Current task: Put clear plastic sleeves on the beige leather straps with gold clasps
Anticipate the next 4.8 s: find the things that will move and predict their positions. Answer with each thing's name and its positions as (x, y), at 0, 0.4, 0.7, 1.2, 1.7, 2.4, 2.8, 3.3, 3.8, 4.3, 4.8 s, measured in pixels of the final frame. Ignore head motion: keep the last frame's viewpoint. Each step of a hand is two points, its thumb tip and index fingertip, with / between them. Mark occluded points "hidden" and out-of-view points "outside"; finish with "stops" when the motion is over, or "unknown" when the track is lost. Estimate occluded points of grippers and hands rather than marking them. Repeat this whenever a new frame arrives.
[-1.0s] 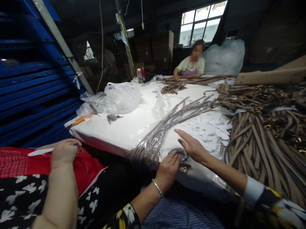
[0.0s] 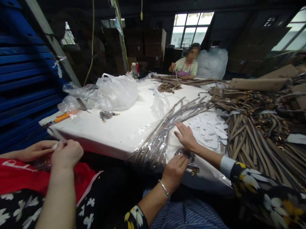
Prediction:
coiled beige strap in clear sleeve: (185, 156) (185, 157) (185, 155) (185, 155) (186, 155) (186, 155) (186, 150) (184, 148) (188, 148) (191, 149) (188, 147)
white paper band: hidden hidden hidden hidden hidden (197, 120) (197, 129) (197, 145) (198, 170) (194, 168) (197, 169)
left hand: (187, 166)/(190, 160) (186, 165)/(189, 159) (186, 165)/(190, 159) (188, 165)/(192, 161) (187, 163)/(190, 164) (186, 163)/(189, 164) (185, 156)/(186, 154) (184, 151)/(184, 151) (185, 154)/(188, 152) (186, 153)/(186, 149) (187, 153)/(187, 147)
right hand: (174, 135)/(172, 128) (180, 135)/(176, 132) (196, 168)/(189, 161) (194, 165)/(190, 164) (195, 124)/(196, 123) (197, 123)/(197, 123) (208, 145)/(206, 146) (186, 152)/(183, 156) (192, 153)/(183, 152) (194, 153)/(186, 152) (190, 155)/(186, 156)

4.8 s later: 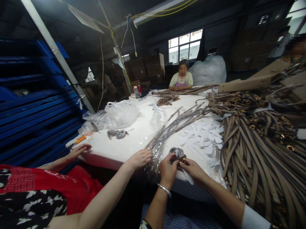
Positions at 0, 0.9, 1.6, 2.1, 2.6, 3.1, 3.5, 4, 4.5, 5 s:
coiled beige strap in clear sleeve: (177, 155) (177, 156) (179, 159) (180, 160) (179, 160) (179, 159) (179, 159) (177, 157) (178, 159) (182, 161)
white paper band: (187, 176) (182, 158) (181, 156) (180, 157) (180, 157) (178, 156) (180, 156) (179, 156) (183, 161) (182, 161)
left hand: (178, 161)/(177, 155) (180, 164)/(182, 156) (180, 158)/(182, 155) (177, 157)/(178, 154) (177, 157)/(179, 154) (180, 160)/(178, 156) (179, 161)/(181, 158) (181, 164)/(184, 164) (184, 163)/(186, 161) (183, 166)/(181, 155)
right hand: (178, 162)/(177, 163) (188, 163)/(180, 160) (186, 157)/(182, 156) (182, 156)/(181, 158) (181, 158)/(185, 162) (180, 156)/(182, 161) (181, 153)/(180, 155) (175, 149)/(175, 151) (182, 155)/(182, 158) (187, 163)/(181, 154)

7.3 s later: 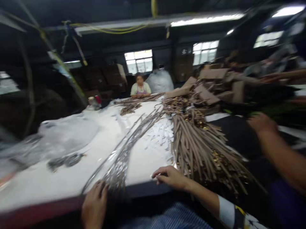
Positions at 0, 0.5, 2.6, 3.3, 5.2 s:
beige strap in clear sleeve: hidden (115, 147) (131, 223) (144, 213) hidden
left hand: (111, 189)/(110, 184) (86, 195)/(88, 186) unknown
right hand: (157, 179)/(153, 180) (142, 210)/(138, 214) (145, 204)/(135, 204) (153, 197)/(151, 198) unknown

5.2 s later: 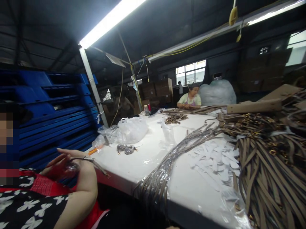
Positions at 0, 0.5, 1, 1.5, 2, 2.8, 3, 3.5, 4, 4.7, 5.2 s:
beige strap in clear sleeve: hidden hidden (179, 198) outside outside outside outside (176, 208) (171, 208) outside (189, 204)

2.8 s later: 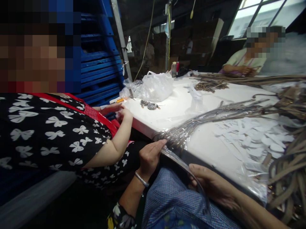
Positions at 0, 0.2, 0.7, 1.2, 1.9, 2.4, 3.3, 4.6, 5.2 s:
beige strap in clear sleeve: (187, 170) (192, 171) (198, 157) (191, 155) (202, 173) (216, 159) (181, 174) (185, 175) (192, 162)
left hand: (162, 148)/(167, 142) (168, 154)/(177, 149) (172, 163)/(174, 159) (176, 166)/(170, 147) (181, 157)/(187, 151) (195, 172)/(199, 173) (172, 170)/(175, 176) (173, 172)/(178, 186) (185, 178)/(190, 175)
right hand: (187, 168)/(190, 173) (188, 164)/(190, 172) (223, 166)/(217, 174) unknown

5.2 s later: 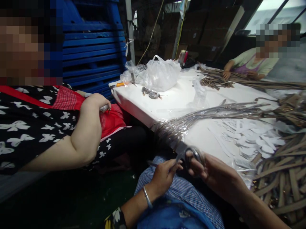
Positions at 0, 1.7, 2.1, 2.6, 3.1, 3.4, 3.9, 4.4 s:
beige strap in clear sleeve: (190, 153) (203, 147) (188, 160) (197, 188) (212, 158) (220, 153) (201, 166) (216, 166)
left hand: (180, 166)/(184, 164) (192, 176)/(196, 182) (184, 165)/(191, 181) (180, 177)/(189, 170) (188, 165)/(191, 172) (204, 176)/(207, 184) (200, 177)/(205, 188) (203, 159)/(208, 174)
right hand: (205, 156)/(189, 156) (197, 155)/(193, 144) (189, 172)/(185, 174) (197, 189)/(200, 201) (233, 168)/(212, 160) (219, 164)/(210, 154) (202, 181)/(192, 167) (214, 174)/(205, 160)

